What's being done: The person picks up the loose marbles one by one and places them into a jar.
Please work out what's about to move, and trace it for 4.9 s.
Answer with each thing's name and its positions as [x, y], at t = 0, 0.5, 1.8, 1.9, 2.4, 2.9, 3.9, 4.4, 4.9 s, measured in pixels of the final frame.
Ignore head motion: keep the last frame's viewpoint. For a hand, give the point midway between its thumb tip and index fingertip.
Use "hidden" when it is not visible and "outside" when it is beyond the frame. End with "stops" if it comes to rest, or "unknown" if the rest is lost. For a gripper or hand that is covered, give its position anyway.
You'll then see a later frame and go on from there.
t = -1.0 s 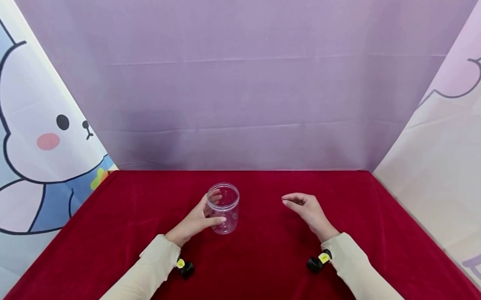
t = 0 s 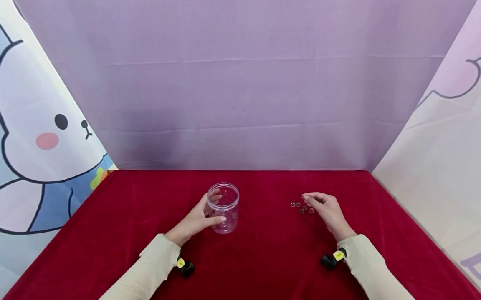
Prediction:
right hand: [302, 196] [309, 199] [310, 206] [310, 207] [309, 208] stops

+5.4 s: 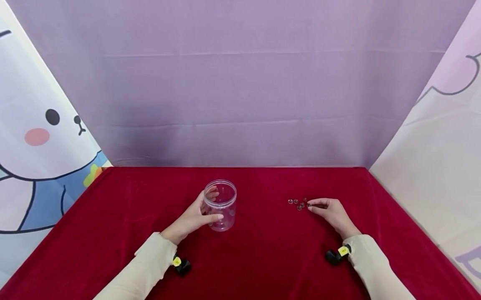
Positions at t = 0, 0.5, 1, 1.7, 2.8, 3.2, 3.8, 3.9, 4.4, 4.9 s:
clear glass marble: [309, 206] [306, 203] [303, 201] [298, 199] [291, 199] [286, 198] [280, 198] [279, 198] [275, 197] [268, 196]
right hand: [306, 206] [304, 204] [301, 202] [297, 200] [289, 201] [285, 200] [279, 200] [278, 200] [274, 198] [267, 198]

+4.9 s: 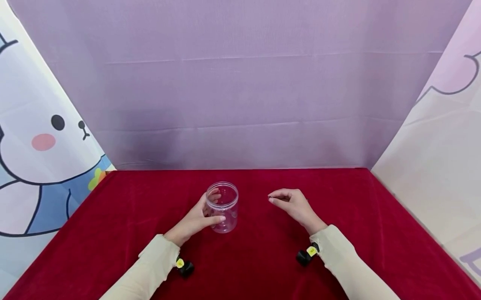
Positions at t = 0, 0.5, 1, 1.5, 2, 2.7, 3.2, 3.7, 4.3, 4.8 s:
clear glass marble: [269, 197] [263, 197] [259, 196] [253, 195] [249, 194] [243, 190] [238, 189] [234, 186] stops
right hand: [268, 199] [262, 199] [258, 198] [251, 197] [247, 196] [240, 191] [236, 191] [232, 188] stops

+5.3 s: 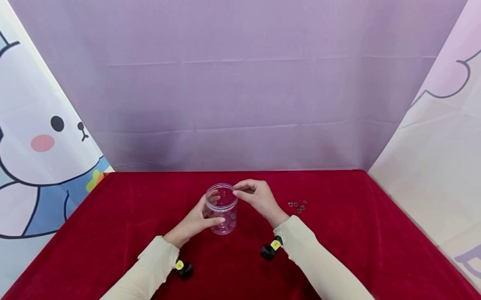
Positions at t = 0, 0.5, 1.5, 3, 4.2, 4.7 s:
right hand: [232, 191] [238, 192] [255, 199] [273, 200] [295, 197] [302, 196]

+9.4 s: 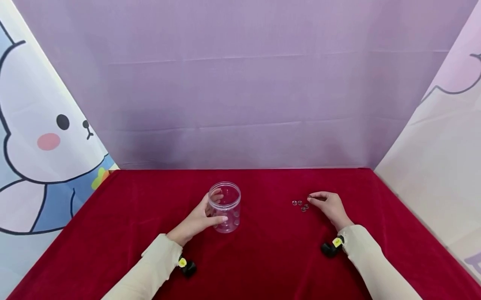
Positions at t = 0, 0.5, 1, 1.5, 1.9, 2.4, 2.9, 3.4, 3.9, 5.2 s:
dark glass marble: [309, 197] [306, 196] [303, 197] [296, 194] [289, 195] [283, 198] [279, 199] [273, 198] [266, 195] [252, 187]
right hand: [307, 198] [306, 197] [302, 197] [296, 196] [288, 197] [282, 199] [277, 201] [271, 200] [265, 198] [251, 188]

